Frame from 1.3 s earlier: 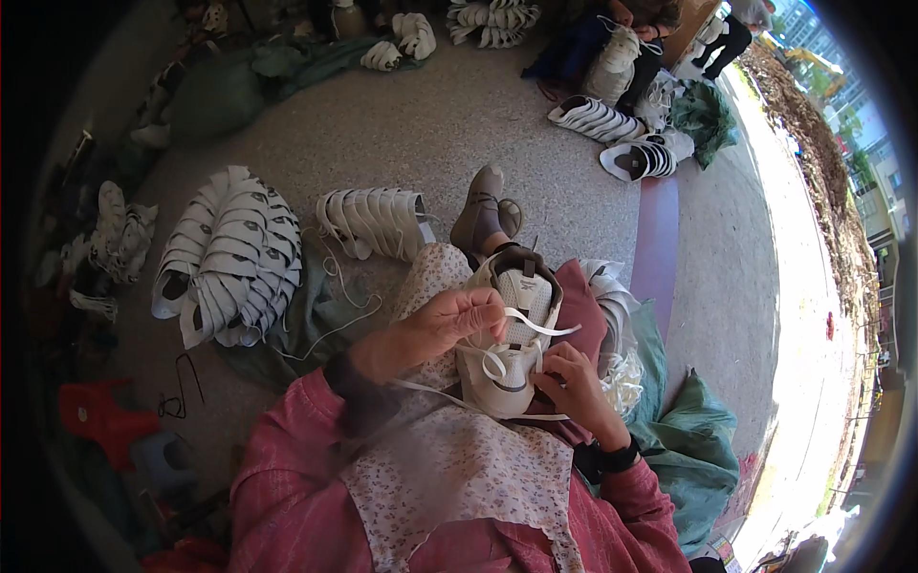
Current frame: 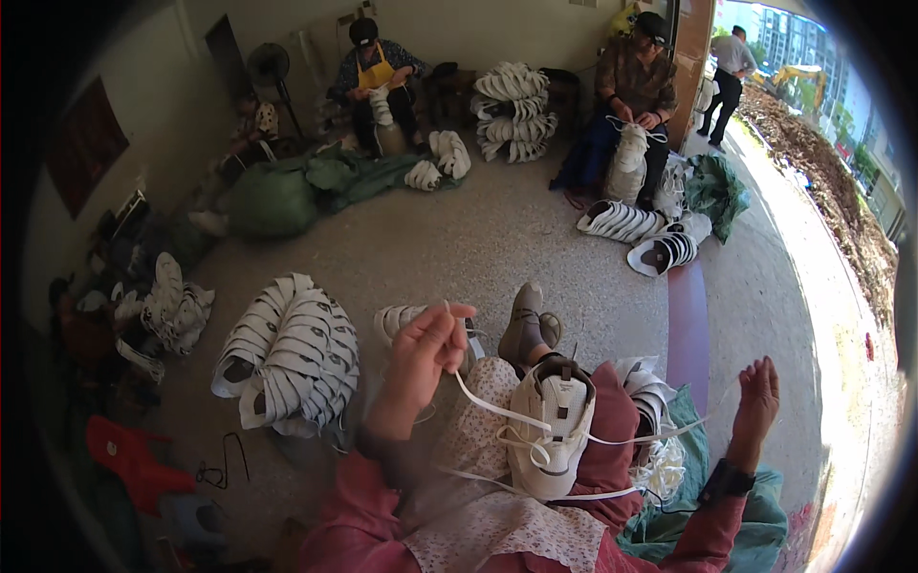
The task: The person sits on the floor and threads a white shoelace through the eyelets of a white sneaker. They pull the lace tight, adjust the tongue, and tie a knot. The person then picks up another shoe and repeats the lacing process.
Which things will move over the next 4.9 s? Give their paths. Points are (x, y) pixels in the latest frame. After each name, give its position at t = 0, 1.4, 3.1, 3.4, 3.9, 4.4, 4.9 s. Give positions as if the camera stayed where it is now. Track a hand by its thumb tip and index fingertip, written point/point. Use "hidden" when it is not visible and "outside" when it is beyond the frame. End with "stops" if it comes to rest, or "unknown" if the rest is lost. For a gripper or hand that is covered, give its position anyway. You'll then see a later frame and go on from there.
white shoelace: (542, 430) (580, 390) (654, 367) (656, 355) (622, 358) (601, 387) (590, 402)
left hand: (443, 312)/(467, 312) (558, 421)/(565, 404) (542, 436)/(541, 432) (543, 444)/(540, 437) (543, 507)/(568, 474) (542, 474)/(552, 458) (559, 360)/(551, 348)
right hand: (763, 370)/(764, 357) (579, 324)/(579, 331) unknown

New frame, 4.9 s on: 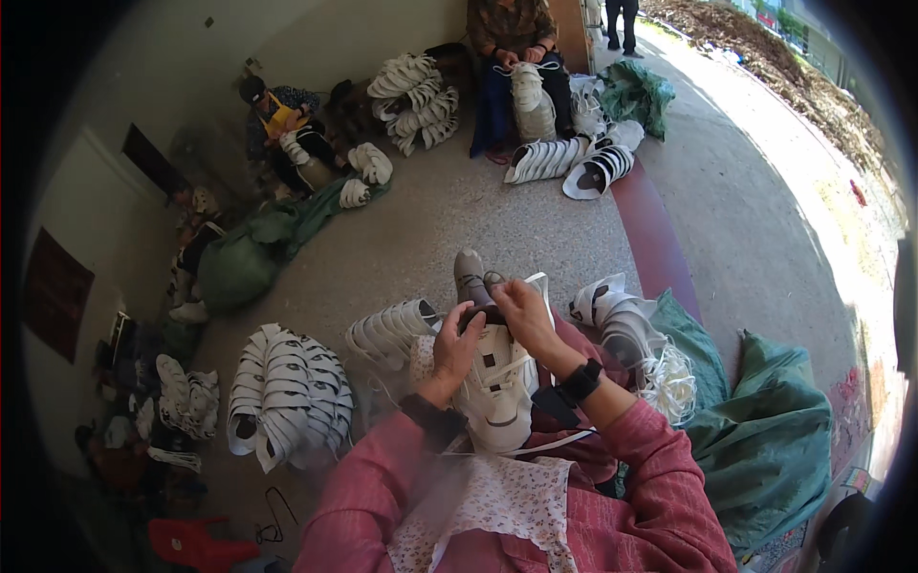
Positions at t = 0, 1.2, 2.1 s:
white shoelace: (525, 344) (515, 377) (517, 390)
left hand: (477, 314)/(474, 306) (468, 325)/(478, 319) (468, 328)/(482, 324)
right hand: (494, 293)/(498, 295) (499, 316)/(505, 320) (503, 323)/(506, 328)

